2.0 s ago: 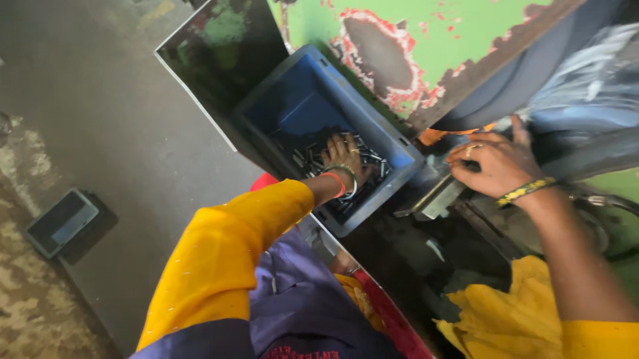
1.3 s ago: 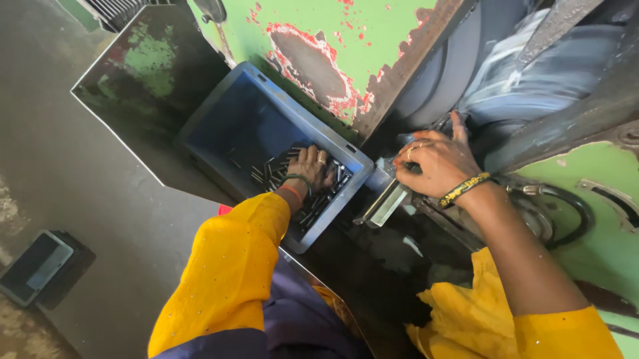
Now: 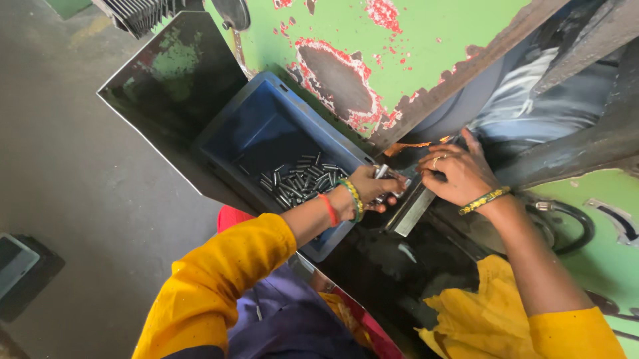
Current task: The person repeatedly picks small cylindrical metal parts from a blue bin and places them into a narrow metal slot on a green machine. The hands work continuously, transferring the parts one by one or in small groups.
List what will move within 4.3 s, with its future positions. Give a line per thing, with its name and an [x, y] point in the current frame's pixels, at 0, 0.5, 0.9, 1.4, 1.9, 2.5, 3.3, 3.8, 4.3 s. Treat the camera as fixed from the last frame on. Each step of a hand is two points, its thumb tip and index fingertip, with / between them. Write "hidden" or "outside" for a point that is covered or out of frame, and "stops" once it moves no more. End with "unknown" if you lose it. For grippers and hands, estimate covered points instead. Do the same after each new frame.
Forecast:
handful of small steel cylindrical pins: [382, 183] [401, 172] [356, 179] [329, 175] [362, 185] [383, 188] [362, 185] [392, 187] [374, 194]
left hand: [404, 186]/[405, 185] [421, 184]/[416, 179] [362, 160]/[375, 163] [336, 159]/[342, 160] [377, 191]/[382, 185] [395, 172]/[405, 177] [375, 175]/[378, 175] [416, 192]/[408, 190] [388, 184]/[397, 177]
right hand: [425, 179]/[424, 173] [427, 174]/[424, 167] [411, 189]/[416, 172] [421, 184]/[418, 177] [425, 179]/[422, 175] [414, 195]/[416, 179] [425, 180]/[421, 174] [427, 175]/[423, 169] [418, 193]/[417, 179]

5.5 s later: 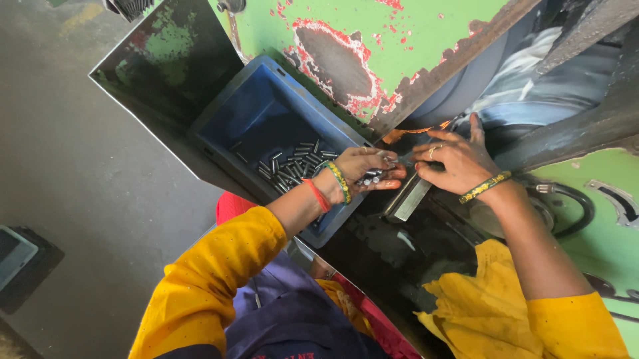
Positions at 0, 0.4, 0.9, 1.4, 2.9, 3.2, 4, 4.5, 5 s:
handful of small steel cylindrical pins: [374, 175] [368, 166] [363, 176] [393, 176] [396, 175] [388, 180] [386, 181] [370, 175] [384, 180]
left hand: [388, 159]/[396, 156] [375, 149]/[385, 147] [372, 157]/[382, 156] [411, 176]/[410, 174] [416, 182]/[410, 176] [397, 167]/[408, 168] [393, 161]/[403, 161] [371, 157]/[386, 154] [402, 183]/[405, 176]
right hand: [420, 173]/[417, 162] [422, 171]/[418, 162] [422, 168]/[418, 162] [423, 162]/[417, 154] [426, 162]/[419, 156] [429, 157]/[418, 152] [408, 189]/[413, 164] [417, 177]/[415, 165] [422, 167]/[418, 161]

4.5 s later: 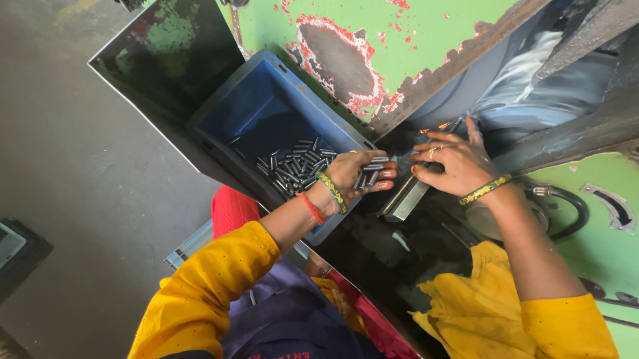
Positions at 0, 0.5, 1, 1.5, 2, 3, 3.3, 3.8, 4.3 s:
handful of small steel cylindrical pins: [370, 173] [384, 179] [387, 174] [366, 181] [396, 171] [395, 176] [399, 170] [383, 167] [399, 167]
left hand: [372, 155]/[386, 152] [402, 182]/[406, 174] [392, 157]/[407, 152] [369, 171]/[377, 166] [411, 150]/[414, 163] [414, 180]/[406, 176] [404, 167]/[415, 159] [384, 179]/[395, 151] [411, 175]/[408, 168]
right hand: [417, 176]/[415, 164] [423, 166]/[418, 159] [417, 178]/[417, 161] [423, 167]/[419, 160] [417, 178]/[421, 162] [425, 162]/[419, 158] [416, 177]/[416, 160] [425, 165]/[420, 157] [422, 162]/[418, 155]

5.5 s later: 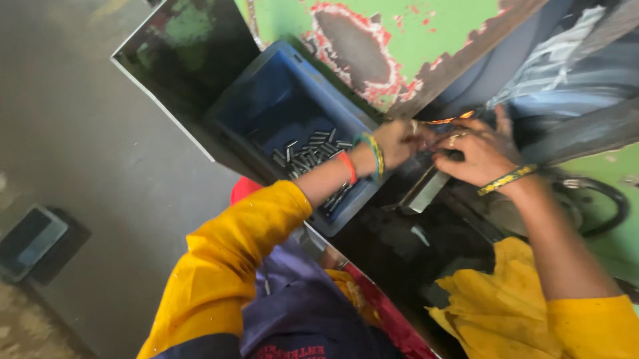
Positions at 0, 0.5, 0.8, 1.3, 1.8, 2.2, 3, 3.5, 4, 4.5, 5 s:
handful of small steel cylindrical pins: hidden hidden [315, 161] [323, 156] [327, 154] [335, 148] [411, 160] [401, 153] [340, 163] [338, 147] [418, 161]
left hand: [419, 145]/[431, 138] [351, 179]/[318, 136] [344, 170]/[317, 141] [323, 158]/[327, 144] [329, 138]/[329, 140] [336, 138]/[345, 136] [421, 162]/[424, 158] [416, 134]/[423, 139] [340, 148]/[347, 147] [343, 135]/[351, 133] [430, 160]/[432, 160]
right hand: [435, 164]/[437, 147] [437, 156]/[438, 146] [436, 155]/[438, 149] [438, 153]/[440, 150] [437, 155]/[441, 148] [439, 155]/[441, 150] [445, 152]/[444, 147] [433, 166]/[436, 149] [442, 157]/[439, 149] stops

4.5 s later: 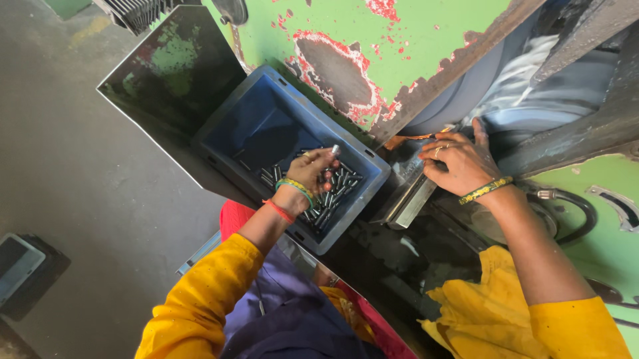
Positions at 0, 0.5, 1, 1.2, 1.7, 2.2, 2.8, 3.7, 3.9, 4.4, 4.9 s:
handful of small steel cylindrical pins: [327, 164] [404, 174] [383, 168] [384, 169] [400, 177] [404, 173] [396, 177] [398, 175] [401, 187] [405, 177] [398, 189]
left hand: [332, 153]/[339, 150] [415, 172]/[417, 172] [386, 170]/[389, 156] [388, 173]/[393, 157] [410, 189]/[406, 170] [409, 180]/[419, 169] [402, 180]/[404, 173] [397, 180]/[404, 168] [404, 194]/[406, 183] [395, 188]/[415, 167] [403, 196]/[406, 185]
right hand: [427, 169]/[424, 161] [424, 169]/[422, 159] [423, 179]/[419, 166] [424, 176]/[421, 165] [429, 169]/[425, 165] [419, 183]/[419, 165] [423, 174]/[422, 166] [423, 178]/[421, 167] [426, 172]/[421, 166] [419, 185]/[423, 168] [425, 175]/[422, 169]

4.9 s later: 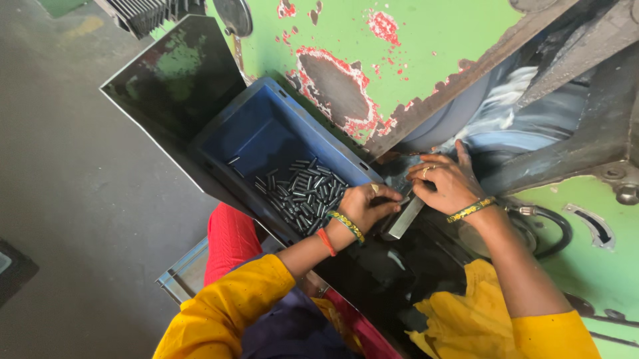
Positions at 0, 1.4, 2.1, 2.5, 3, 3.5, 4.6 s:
handful of small steel cylindrical pins: hidden hidden [304, 186] [322, 182] [348, 186] [394, 194] [365, 190]
left hand: [396, 207]/[399, 196] [303, 219]/[298, 191] [316, 197]/[310, 182] [324, 162]/[332, 166] [355, 174]/[365, 171] [410, 198]/[404, 192] [371, 188]/[374, 182]

